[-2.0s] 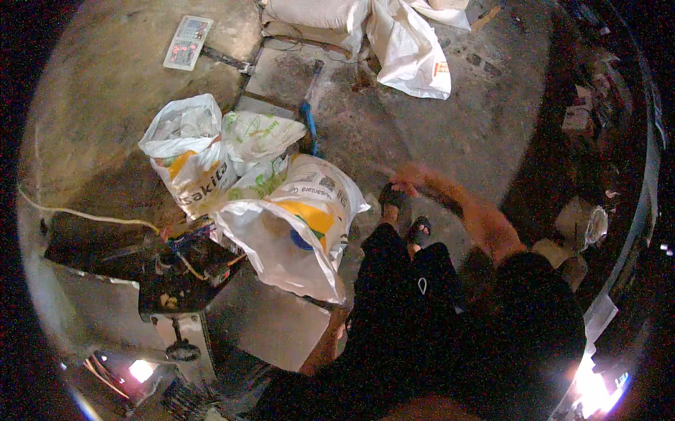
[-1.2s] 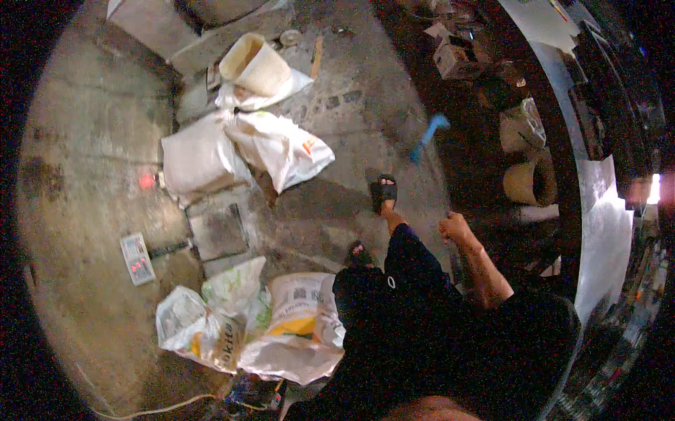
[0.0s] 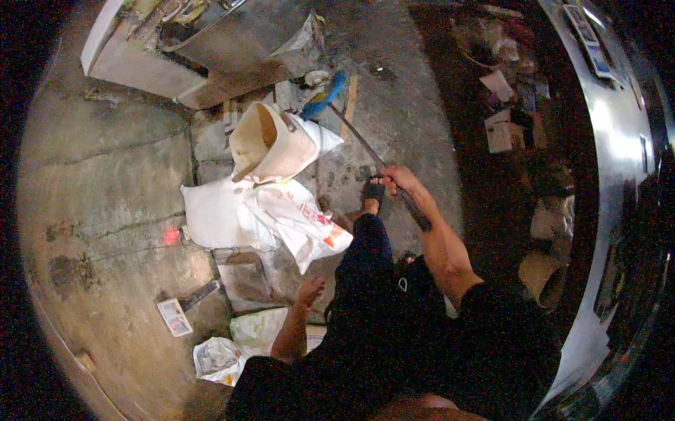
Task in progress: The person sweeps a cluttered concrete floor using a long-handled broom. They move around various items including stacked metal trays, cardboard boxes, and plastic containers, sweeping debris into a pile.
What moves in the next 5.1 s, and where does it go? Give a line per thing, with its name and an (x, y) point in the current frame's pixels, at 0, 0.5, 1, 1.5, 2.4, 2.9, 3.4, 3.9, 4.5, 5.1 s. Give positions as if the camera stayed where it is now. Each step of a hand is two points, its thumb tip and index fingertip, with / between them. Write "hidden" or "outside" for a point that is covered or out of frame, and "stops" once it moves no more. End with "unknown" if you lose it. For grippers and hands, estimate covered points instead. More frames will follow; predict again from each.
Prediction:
long-handled broom with blue and yellow head: (361, 140) (422, 125) (414, 104) (433, 142) (436, 148) (432, 146) (437, 154) (452, 173) (380, 60) (421, 150)
long wooden plank: (349, 105) (349, 105) (349, 105) (349, 105) (354, 107) (381, 109) (478, 250) stops
small wood scrap: hidden hidden hidden hidden hidden hidden hidden (354, 113) (440, 209) (440, 209)
left hand: (320, 280)/(323, 279) (307, 252)/(310, 253) (316, 287)/(313, 281) (299, 179)/(299, 174) (344, 139)/(340, 139) (392, 136)/(391, 138) (294, 92)/(292, 91) (352, 112)/(353, 102) (336, 138)/(334, 138) (284, 196)/(283, 195)
right hand: (385, 173)/(388, 180) (437, 164)/(439, 170) (435, 127)/(441, 137) (451, 169)/(450, 175) (400, 158)/(399, 165) (402, 156)/(401, 165) (417, 165)/(416, 174) (450, 211)/(448, 219) (400, 95)/(402, 92) (440, 242)/(445, 238)

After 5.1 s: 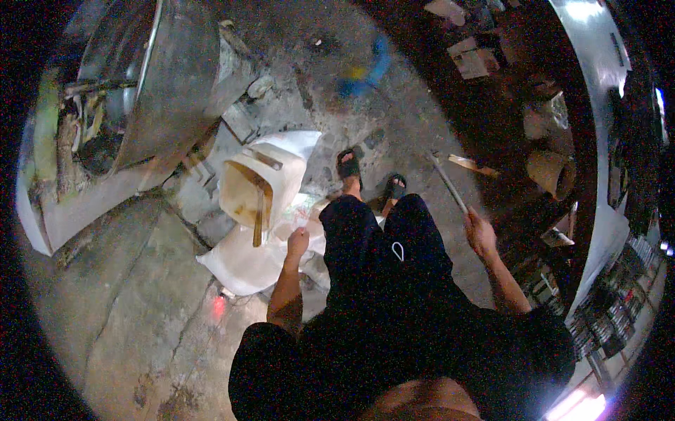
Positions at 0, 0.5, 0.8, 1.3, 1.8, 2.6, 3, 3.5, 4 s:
long-handled broom with blue and yellow head: (417, 137) (445, 197) (419, 212) (502, 241) (436, 125) (503, 189) (427, 98) (503, 235) (529, 206)
left hand: (308, 231)/(305, 228) (329, 267)/(326, 262) (336, 270)/(334, 264) (321, 263)/(321, 262) (318, 207)/(318, 205) (315, 126)/(315, 129) (347, 109)/(343, 112) (351, 194)/(350, 197) (485, 164)/(479, 156)
right hand: (468, 220)/(469, 211) (483, 233)/(484, 231) (462, 254)/(463, 245) (510, 273)/(511, 273) (470, 195)/(472, 188) (513, 241)/(515, 236) (452, 152)/(452, 143) (500, 273)/(500, 272) (500, 268)/(508, 253)

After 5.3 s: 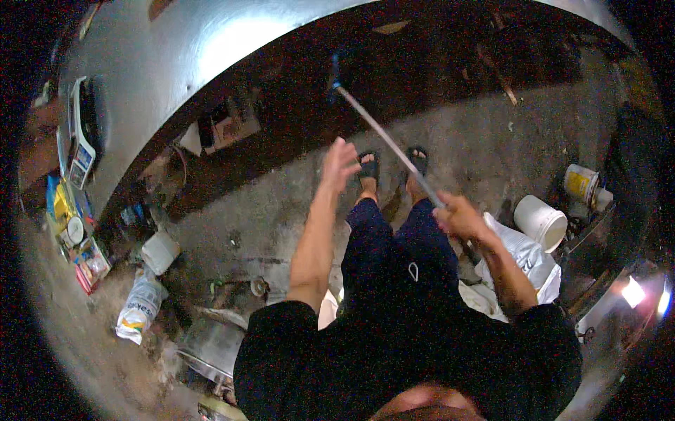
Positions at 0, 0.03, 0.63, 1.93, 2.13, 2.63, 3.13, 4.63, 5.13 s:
long-handled broom with blue and yellow head: (388, 141) (381, 141) (377, 99) (407, 102) (469, 118) (483, 68) (489, 57) (516, 99) (571, 136)
left hand: (338, 136)/(346, 140) (348, 138)/(352, 145) (388, 115)/(368, 101) (408, 108)/(407, 112) (474, 141)/(470, 139) (479, 81)/(474, 78) (485, 65)/(478, 61) (515, 108)/(512, 109) (571, 158)/(569, 156)
right hand: (431, 205)/(430, 197) (425, 212)/(424, 202) (412, 164)/(407, 164) (453, 135)/(441, 130) (500, 174)/(493, 168) (500, 111)/(491, 107) (506, 100)/(495, 99) (548, 130)/(538, 125) (600, 187)/(591, 178)

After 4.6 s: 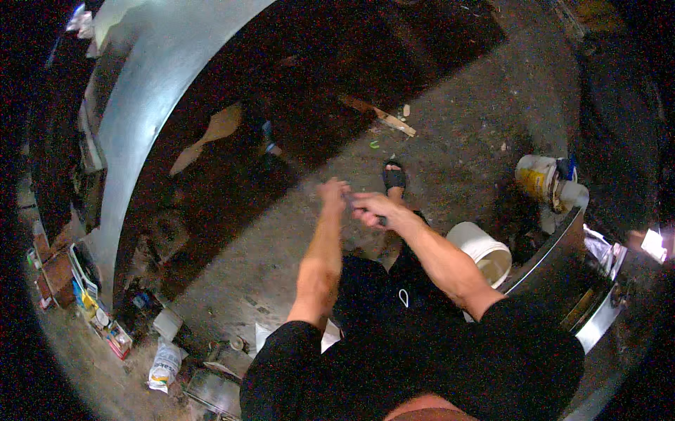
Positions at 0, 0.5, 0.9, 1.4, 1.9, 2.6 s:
long-handled broom with blue and yellow head: (314, 177) (395, 202) (363, 235) (485, 132) (434, 157) (457, 111)
left hand: (334, 177)/(336, 177) (426, 221)/(423, 218) (392, 233)/(385, 225) (505, 165)/(501, 164) (453, 163)/(455, 166) (469, 122)/(467, 124)
right hand: (355, 206)/(351, 198) (465, 271)/(450, 256) (412, 243)/(418, 246) (546, 209)/(541, 205) (503, 178)/(495, 176) (517, 120)/(512, 122)

